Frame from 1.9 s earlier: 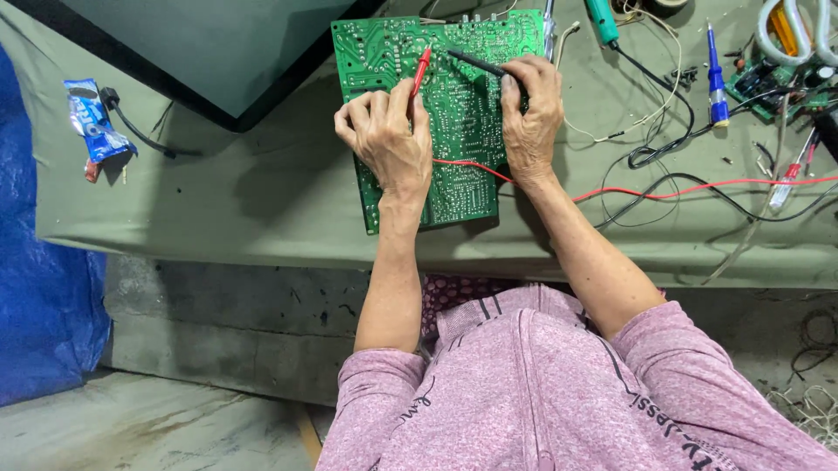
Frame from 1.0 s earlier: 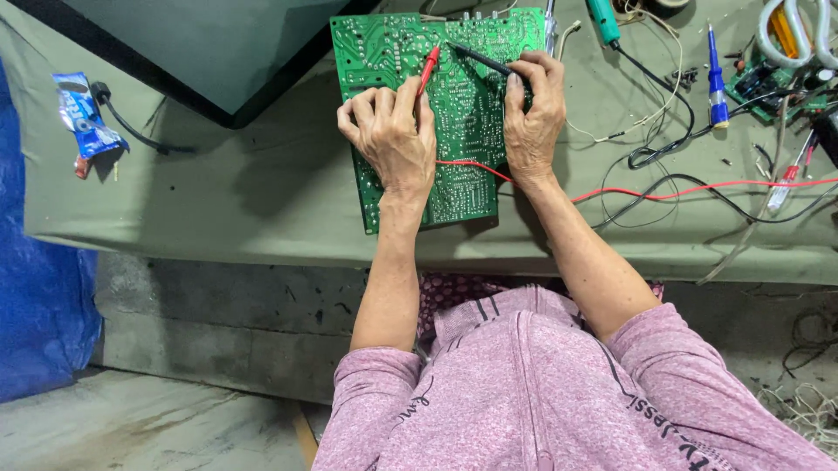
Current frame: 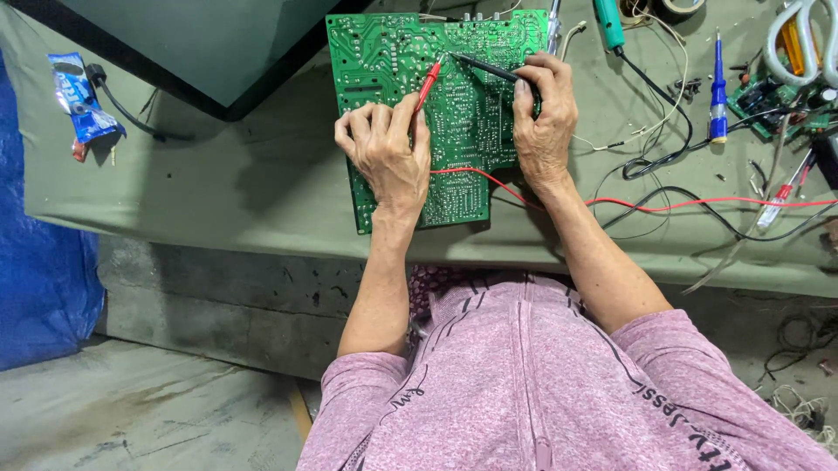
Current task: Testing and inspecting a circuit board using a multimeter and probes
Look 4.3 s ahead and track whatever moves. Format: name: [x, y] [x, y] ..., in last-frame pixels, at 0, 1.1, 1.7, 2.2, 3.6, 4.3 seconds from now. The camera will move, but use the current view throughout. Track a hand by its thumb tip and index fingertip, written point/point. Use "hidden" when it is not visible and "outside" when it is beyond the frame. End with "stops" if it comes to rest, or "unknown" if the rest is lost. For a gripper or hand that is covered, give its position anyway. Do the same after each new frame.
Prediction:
red multimeter probe: [424, 93] [430, 109] [434, 118] [437, 126] [447, 129] [454, 123]
black multimeter probe: [496, 71] [505, 89] [506, 94] [512, 99] [524, 107] [524, 105]
left hand: [417, 110]/[415, 97] [423, 126]/[419, 115] [427, 134]/[426, 126] [430, 142]/[429, 132] [439, 142]/[438, 131] [445, 136]/[446, 125]
right hand: [524, 83]/[517, 76] [535, 98]/[525, 91] [537, 103]/[529, 97] [542, 107]/[536, 102] [553, 113]/[548, 109] [550, 114]/[544, 108]

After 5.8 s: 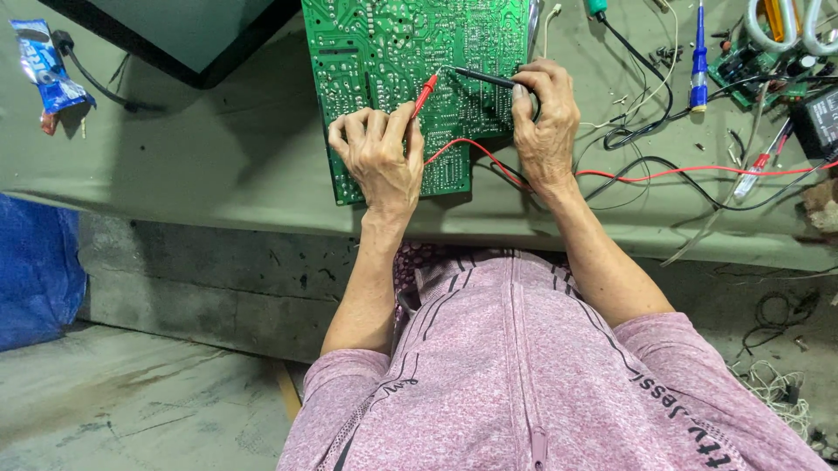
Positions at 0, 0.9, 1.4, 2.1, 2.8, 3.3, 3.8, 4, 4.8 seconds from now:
red multimeter probe: [420, 102] [423, 108] [435, 95] [452, 57] [462, 37] [460, 33] [451, 47] [447, 63] [449, 63]
black multimeter probe: [494, 80] [498, 82] [524, 72] [529, 50] [532, 36] [529, 29] [530, 36] [546, 43] [550, 48]
left hand: [412, 117]/[410, 107] [414, 123]/[412, 112] [426, 110]/[424, 97] [443, 70]/[443, 60] [454, 48]/[454, 38] [453, 45]/[452, 34] [447, 58]/[440, 47] [440, 73]/[431, 62] [440, 74]/[439, 64]
right hand: [521, 88]/[513, 84] [528, 91]/[520, 87] [549, 83]/[545, 73] [554, 62]/[548, 56] [555, 50]/[550, 42] [553, 45]/[547, 37] [561, 54]/[550, 45] [574, 64]/[562, 54] [572, 66]/[562, 59]

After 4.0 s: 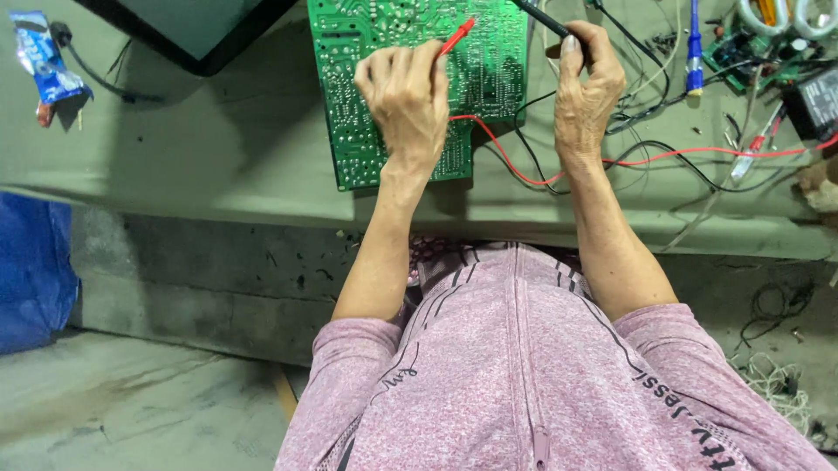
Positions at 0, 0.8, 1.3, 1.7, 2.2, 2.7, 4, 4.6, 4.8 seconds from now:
red multimeter probe: [449, 44] [451, 43] [452, 38] [441, 18] [464, 11] [454, 7] [473, 32] [477, 37] [475, 41]
black multimeter probe: [547, 21] [551, 27] [552, 31] [535, 19] [534, 16] [533, 16] [546, 39] [546, 45] [545, 46]
left hand: [441, 55]/[434, 43] [442, 54]/[442, 43] [444, 49]/[444, 39] [438, 27]/[432, 16] [457, 18]/[454, 8] [448, 18]/[447, 10] [465, 38]/[465, 32] [468, 44]/[468, 37] [470, 46]/[468, 41]
right hand: [574, 41]/[563, 32] [572, 44]/[562, 38] [575, 48]/[567, 42] [557, 32]/[553, 26] [555, 32]/[553, 23] [555, 31]/[550, 25] [570, 52]/[563, 50] stops

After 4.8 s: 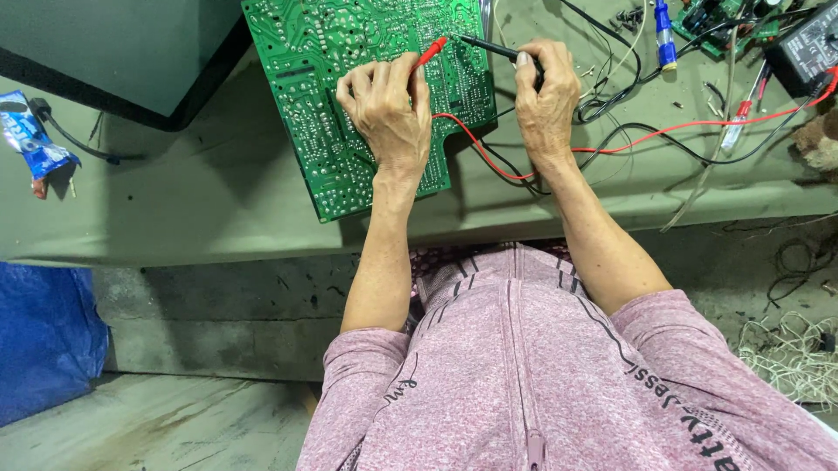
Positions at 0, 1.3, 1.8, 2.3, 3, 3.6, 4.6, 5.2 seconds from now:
red multimeter probe: [423, 59] [428, 66] [432, 62] [439, 59] [439, 60] [342, 151] [331, 175] [326, 175]
black multimeter probe: [498, 50] [514, 49] [509, 52] [511, 51] [517, 52] [449, 99] [386, 132] [381, 132]
left hand: [419, 65]/[416, 61] [423, 73]/[420, 69] [426, 68]/[425, 64] [430, 66]/[430, 61] [433, 69]/[429, 62] [340, 166]/[336, 159] [332, 190]/[329, 186] [326, 193]/[324, 186]
right hand: [526, 59]/[520, 56] [540, 60]/[533, 58] [535, 62]/[528, 62] [537, 61]/[531, 60] [543, 61]/[536, 60] [476, 105]/[466, 100] [414, 133]/[405, 127] [409, 132]/[400, 126]

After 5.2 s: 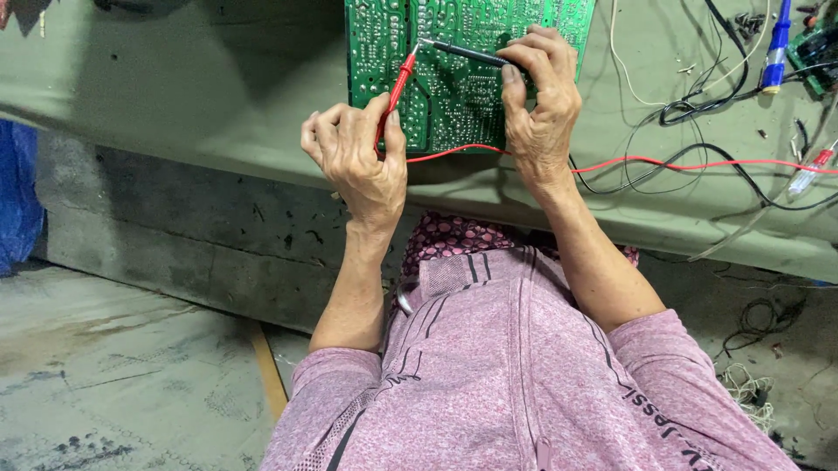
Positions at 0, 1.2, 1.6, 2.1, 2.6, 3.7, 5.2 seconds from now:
red multimeter probe: [397, 89] [375, 80] [370, 78] [371, 77] [362, 67] [365, 60] [372, 83]
black multimeter probe: [478, 56] [450, 43] [450, 30] [448, 34] [441, 21] [445, 12] [456, 45]
left hand: [390, 111]/[390, 103] [371, 103]/[369, 97] [369, 103]/[364, 92] [368, 100]/[365, 92] [362, 88]/[356, 79] [365, 83]/[362, 75] [371, 106]/[366, 99]
right hand: [513, 66]/[503, 56] [483, 49]/[475, 41] [484, 36]/[476, 33] [481, 42]/[473, 39] [473, 27]/[464, 23] [481, 19]/[472, 15] [491, 50]/[481, 49]

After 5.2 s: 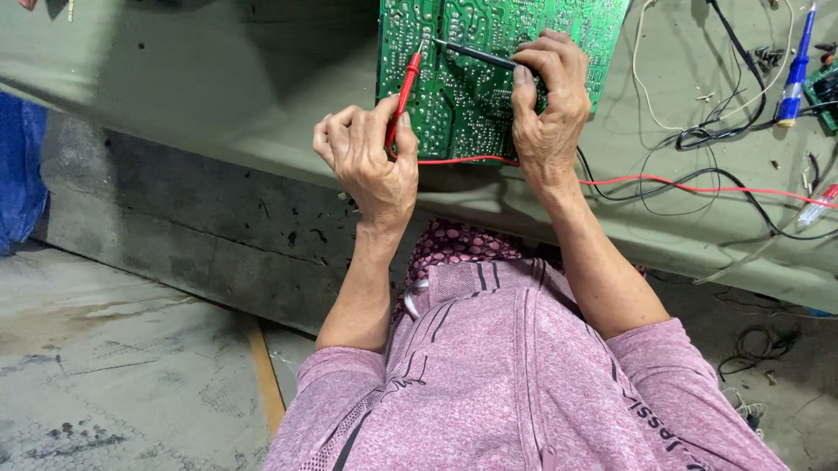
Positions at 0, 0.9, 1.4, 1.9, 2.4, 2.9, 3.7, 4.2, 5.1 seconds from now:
red multimeter probe: [405, 90] [403, 103] [418, 115] [442, 123] [443, 124] [443, 126] [446, 131] [443, 137] [587, 125]
black multimeter probe: [491, 59] [483, 73] [504, 71] [524, 101] [523, 102] [527, 102] [526, 113] [521, 119] [597, 141]
left hand: [402, 112]/[398, 105] [399, 125]/[397, 118] [412, 136]/[410, 128] [434, 140]/[433, 134] [434, 140]/[434, 135] [433, 143]/[434, 138] [437, 149]/[435, 146] [433, 152]/[432, 149] [578, 153]/[576, 118]
right hand: [525, 66]/[515, 64] [518, 80]/[509, 77] [539, 82]/[527, 76] [557, 112]/[546, 106] [555, 113]/[546, 107] [560, 113]/[551, 110] [558, 121]/[547, 117] [555, 128]/[543, 123] [616, 167]/[614, 142]

